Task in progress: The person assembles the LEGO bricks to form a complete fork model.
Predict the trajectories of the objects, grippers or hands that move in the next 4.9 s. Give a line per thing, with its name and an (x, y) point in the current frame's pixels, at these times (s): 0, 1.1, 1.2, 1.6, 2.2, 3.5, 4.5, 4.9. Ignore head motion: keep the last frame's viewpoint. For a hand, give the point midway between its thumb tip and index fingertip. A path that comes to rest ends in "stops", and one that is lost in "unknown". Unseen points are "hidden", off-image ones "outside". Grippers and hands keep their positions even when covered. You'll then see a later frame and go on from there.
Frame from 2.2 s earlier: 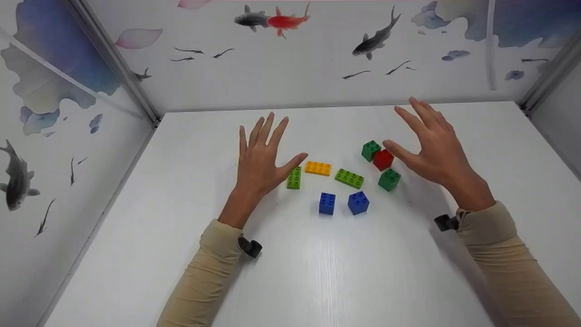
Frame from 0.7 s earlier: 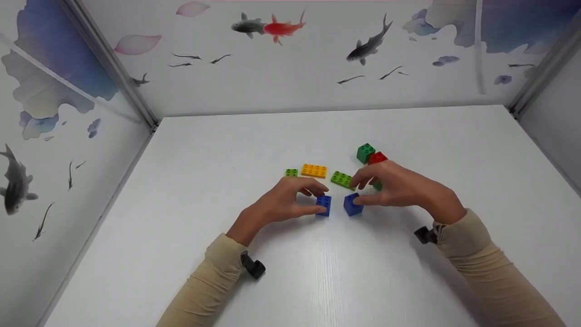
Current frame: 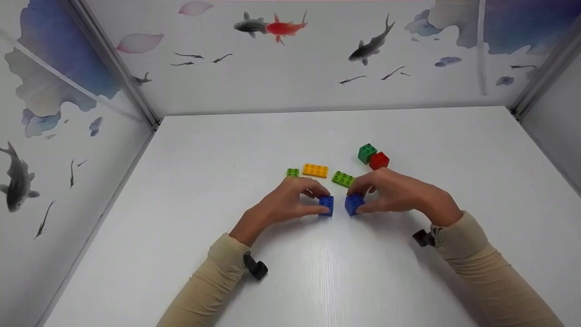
blue square brick: (354, 204) (347, 191) (346, 190) (340, 192) (333, 196) stops
right hand: (355, 207) (349, 193) (348, 192) (343, 196) (336, 198) stops

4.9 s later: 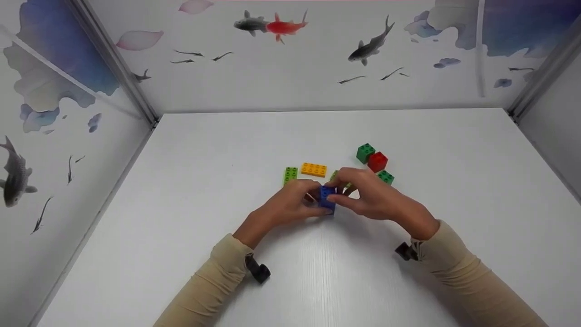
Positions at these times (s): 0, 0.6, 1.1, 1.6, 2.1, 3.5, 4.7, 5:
blue square brick: (327, 208) (327, 208) (327, 207) (306, 181) (299, 178) (295, 174) stops
blue square brick: (328, 196) (327, 196) (327, 195) (304, 171) (298, 166) (294, 163) stops
lime green flat plate: (290, 175) (290, 175) (290, 175) (290, 175) (290, 175) (269, 149) (315, 200) (315, 200)
lime green flat plate: (339, 178) (339, 178) (339, 178) (339, 178) (342, 180) (342, 185) (343, 196) (343, 199)
left hand: (333, 206) (333, 207) (332, 205) (312, 177) (303, 171) (275, 152) (317, 203) (316, 202)
right hand: (333, 197) (332, 198) (336, 187) (344, 188) (345, 192) (349, 189) (352, 198) (351, 202)

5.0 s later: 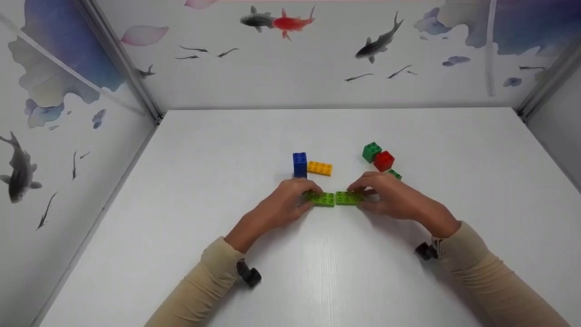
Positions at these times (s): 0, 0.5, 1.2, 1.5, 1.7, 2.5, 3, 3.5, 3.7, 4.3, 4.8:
dark green square brick: (394, 175) (394, 175) (394, 175) (394, 175) (394, 175) (382, 184) (368, 184) (360, 192) stops
right hand: (357, 201) (356, 202) (355, 203) (361, 192) (374, 179) (382, 184) (371, 184) (364, 192) (363, 192) (358, 196) (358, 197)

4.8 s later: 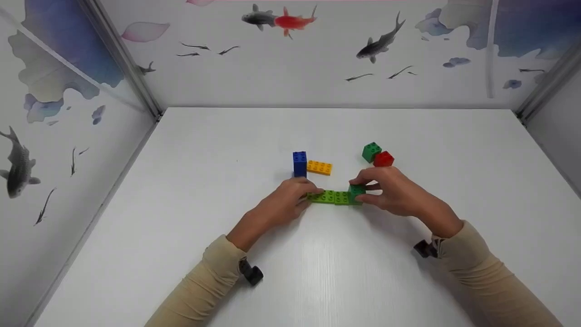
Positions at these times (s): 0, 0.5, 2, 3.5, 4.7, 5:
red square brick: (383, 160) (383, 160) (383, 160) (383, 167) (358, 164) (350, 167)
right hand: (358, 197) (357, 197) (372, 170) (386, 168) (365, 165) (357, 169)

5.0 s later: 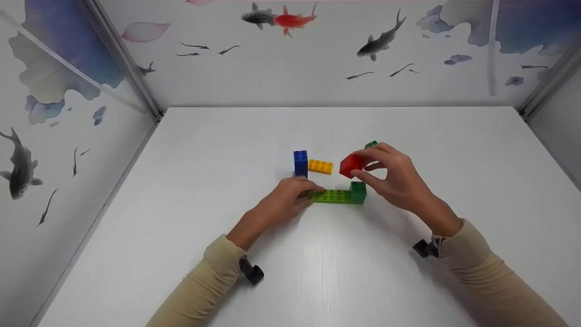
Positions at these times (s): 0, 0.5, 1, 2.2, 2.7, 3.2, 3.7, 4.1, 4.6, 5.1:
red square brick: (351, 166) (342, 175) (339, 183) (338, 189) stops
right hand: (358, 168) (347, 177) (342, 186) (339, 192) (340, 191) (339, 192) (339, 193) (340, 193) (341, 179) (369, 155)

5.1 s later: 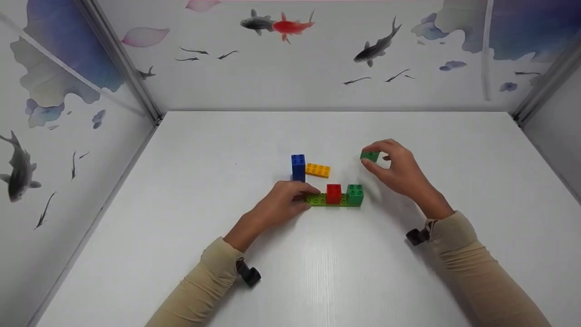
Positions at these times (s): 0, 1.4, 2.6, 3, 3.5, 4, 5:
dark green square brick: (369, 155) (370, 157) (354, 152) (346, 153) (333, 162) (324, 173) (314, 191)
right hand: (366, 159) (370, 157) (359, 150) (352, 153) (339, 161) (328, 171) (319, 190)

